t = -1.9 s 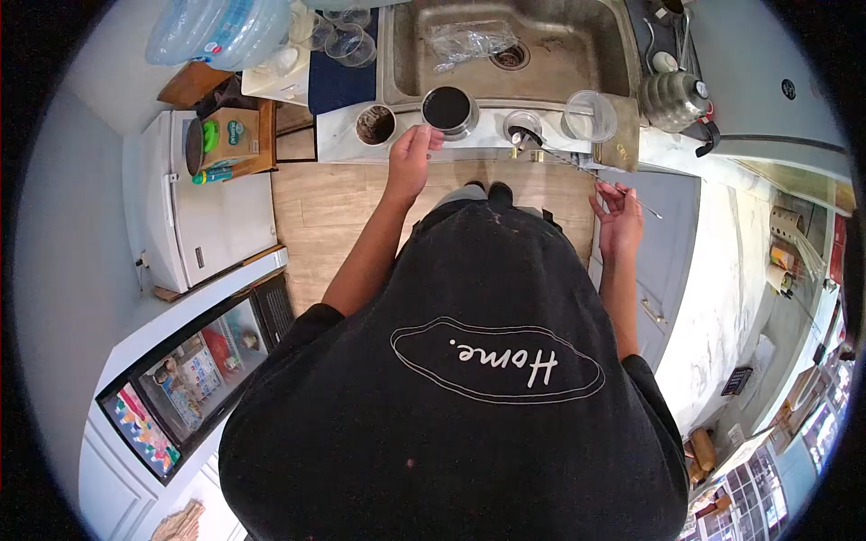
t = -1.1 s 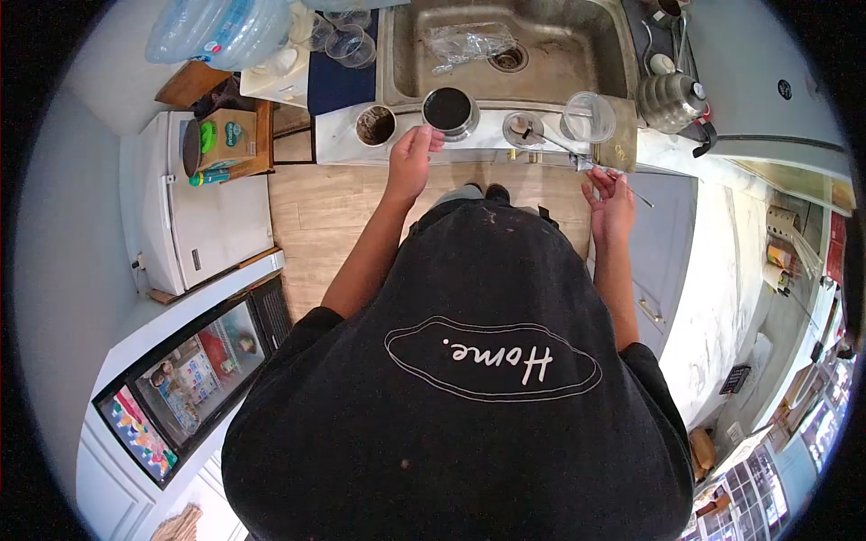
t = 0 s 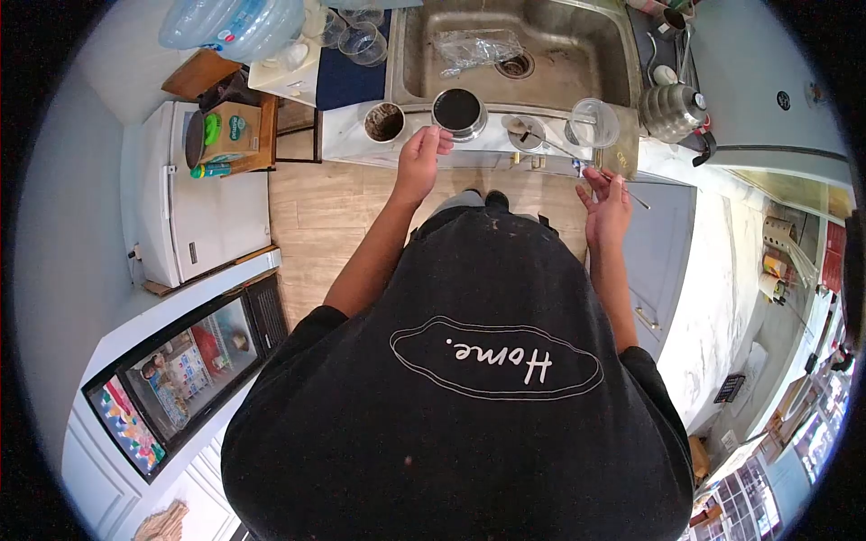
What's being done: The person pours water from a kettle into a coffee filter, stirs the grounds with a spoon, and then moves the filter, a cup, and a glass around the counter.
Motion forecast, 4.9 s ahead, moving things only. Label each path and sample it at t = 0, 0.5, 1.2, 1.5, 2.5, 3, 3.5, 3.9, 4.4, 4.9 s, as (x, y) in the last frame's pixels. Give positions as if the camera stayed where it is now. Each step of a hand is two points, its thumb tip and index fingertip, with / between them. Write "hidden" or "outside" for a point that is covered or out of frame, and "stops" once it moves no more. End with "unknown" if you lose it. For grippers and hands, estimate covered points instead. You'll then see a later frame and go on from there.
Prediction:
long metal bar spoon: (586, 165) (585, 177) (592, 182) (603, 190) (512, 154) (484, 160) (478, 166) stops
right hand: (619, 176)/(605, 171) (620, 193)/(606, 188) (627, 200)/(613, 193) (641, 218)/(627, 208) (528, 167)/(517, 156) (494, 174)/(489, 163) (484, 181)/(479, 171) (485, 182)/(479, 172) (475, 177)/(472, 162) (480, 176)/(476, 161)

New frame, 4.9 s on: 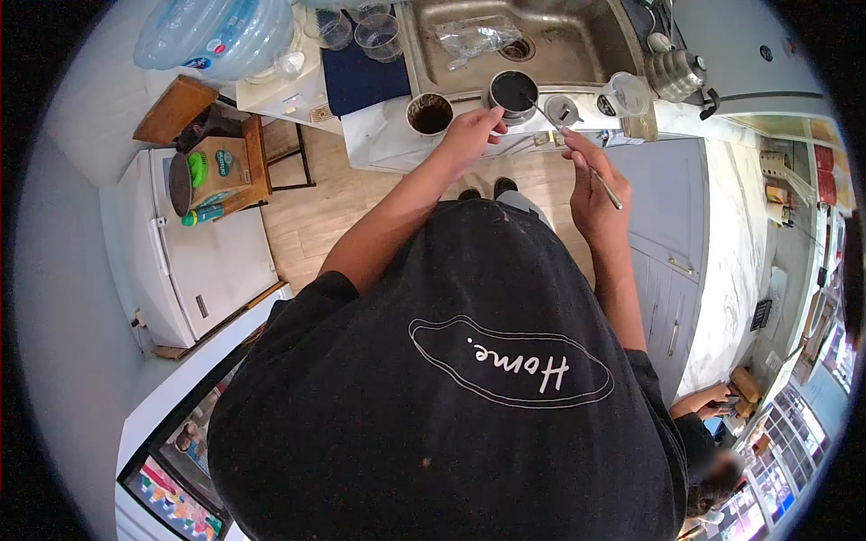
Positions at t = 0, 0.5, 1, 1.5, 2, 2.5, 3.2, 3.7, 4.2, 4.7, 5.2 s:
long metal bar spoon: (572, 143) (564, 142) (557, 147) (551, 149) (552, 151) (553, 153) (552, 152) (552, 152) (551, 152) (551, 150) (555, 146)
right hand: (577, 152)/(570, 138) (569, 152)/(561, 137) (561, 156)/(556, 147) (558, 161)/(552, 154) (557, 163)/(552, 157) (554, 165)/(552, 156) (555, 167)/(552, 155) (556, 166)/(553, 156) (556, 163)/(553, 158) (557, 162)/(552, 154) (563, 159)/(560, 149)

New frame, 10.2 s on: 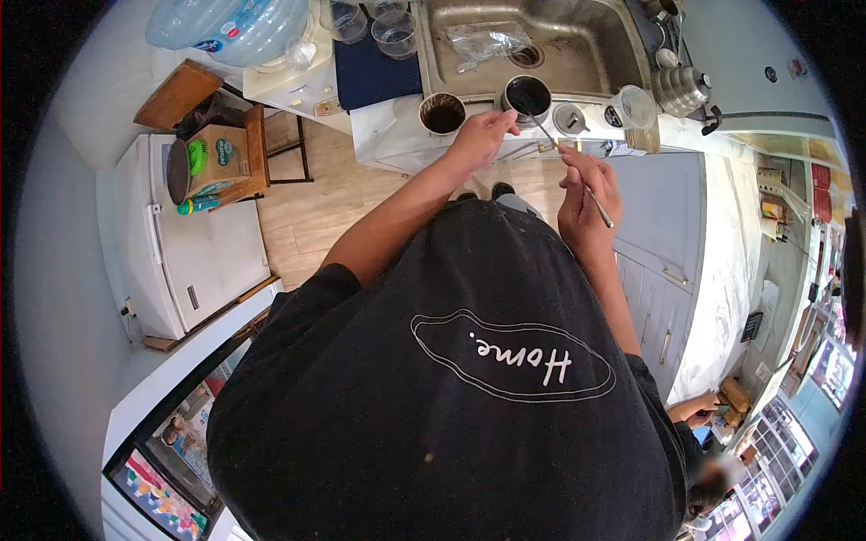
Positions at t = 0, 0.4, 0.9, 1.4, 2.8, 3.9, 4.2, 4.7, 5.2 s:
long metal bar spoon: (563, 151) (566, 153) (565, 153) (564, 154) (569, 154) (581, 151) (587, 143) (606, 139) (600, 150)
metal coffee filter: (525, 100) (526, 100) (525, 99) (525, 100) (526, 100) (523, 99) (527, 93) (533, 80) (535, 84)
left hand: (513, 114)/(515, 137) (514, 114)/(515, 137) (513, 113)/(516, 136) (513, 115)/(515, 136) (513, 113)/(515, 136) (509, 110)/(508, 127) (512, 102)/(510, 124) (512, 86)/(509, 110) (516, 97)/(512, 118)
right hand: (571, 166)/(568, 157) (574, 168)/(569, 160) (574, 167)/(569, 160) (574, 169)/(569, 162) (576, 169)/(575, 159) (584, 166)/(584, 149) (592, 162)/(590, 142) (615, 162)/(611, 139) (606, 169)/(605, 146)

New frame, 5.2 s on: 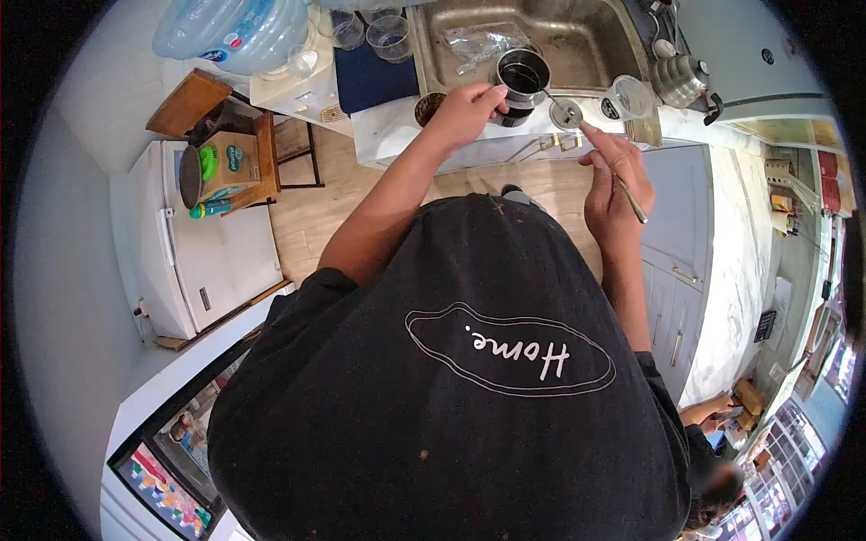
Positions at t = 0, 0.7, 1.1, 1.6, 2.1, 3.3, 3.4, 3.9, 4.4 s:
long metal bar spoon: (583, 133) (588, 126) (607, 114) (613, 89) (610, 76) (608, 73) (606, 70) (548, 33) (453, 8)
metal coffee filter: (522, 77) (532, 81) (546, 62) (543, 39) (540, 31) (530, 35) (523, 34) (460, 20) (386, 14)
left hand: (504, 90)/(502, 112) (515, 97)/(511, 115) (533, 79)/(530, 101) (533, 58)/(533, 80) (532, 48)/(533, 70) (525, 53)/(528, 72) (517, 52)/(521, 71) (449, 36)/(459, 58) (376, 30)/(388, 47)
right hand: (592, 152)/(586, 128) (594, 149)/(589, 129) (609, 144)/(609, 122) (620, 117)/(616, 95) (614, 103)/(611, 77) (613, 98)/(610, 76) (613, 95)/(610, 73) (569, 54)/(559, 35) (472, 16)/(455, 2)

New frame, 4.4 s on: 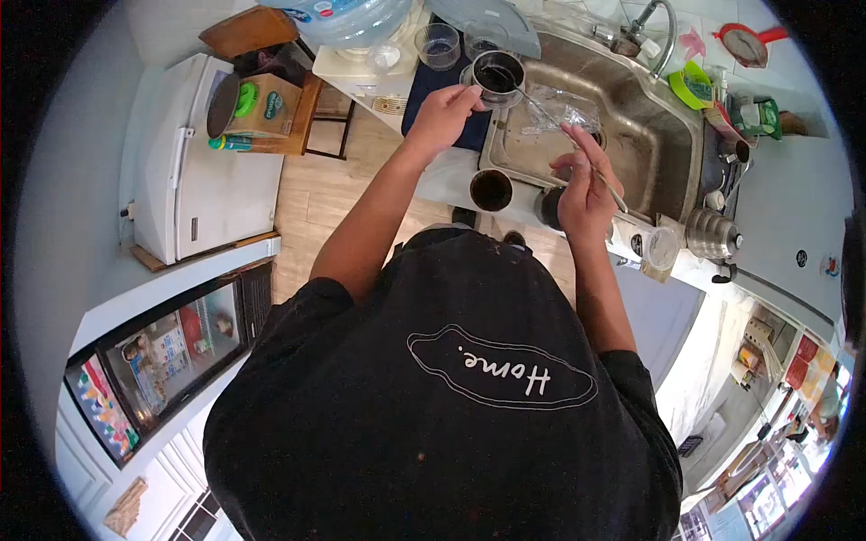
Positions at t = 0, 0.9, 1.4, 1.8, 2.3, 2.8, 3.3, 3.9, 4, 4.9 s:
long metal bar spoon: (567, 133) (540, 112) (539, 114) (536, 119) (506, 169) (533, 187) (572, 203) (659, 250) (666, 258) (699, 295)
metal coffee filter: (497, 77) (482, 74) (483, 78) (482, 81) (438, 143) (437, 165) stops
clear plastic cup: (475, 83) (475, 83) (478, 99) (477, 101) hidden hidden hidden (451, 178) stops
left hand: (478, 90)/(480, 110) (465, 84)/(465, 93) (486, 116)/(458, 71) (491, 116)/(476, 76) (448, 175)/(434, 131) (447, 189)/(433, 151) (456, 197)/(438, 155) (471, 228)/(422, 191) (478, 232)/(430, 196) (486, 263)/(479, 244)
right hand: (578, 152)/(572, 129) (547, 131)/(542, 109) (549, 132)/(546, 111) (548, 136)/(545, 113) (524, 178)/(521, 152) (577, 198)/(567, 175) (620, 223)/(607, 202) (696, 283)/(684, 262) (703, 290)/(691, 269) (710, 350)/(708, 328)

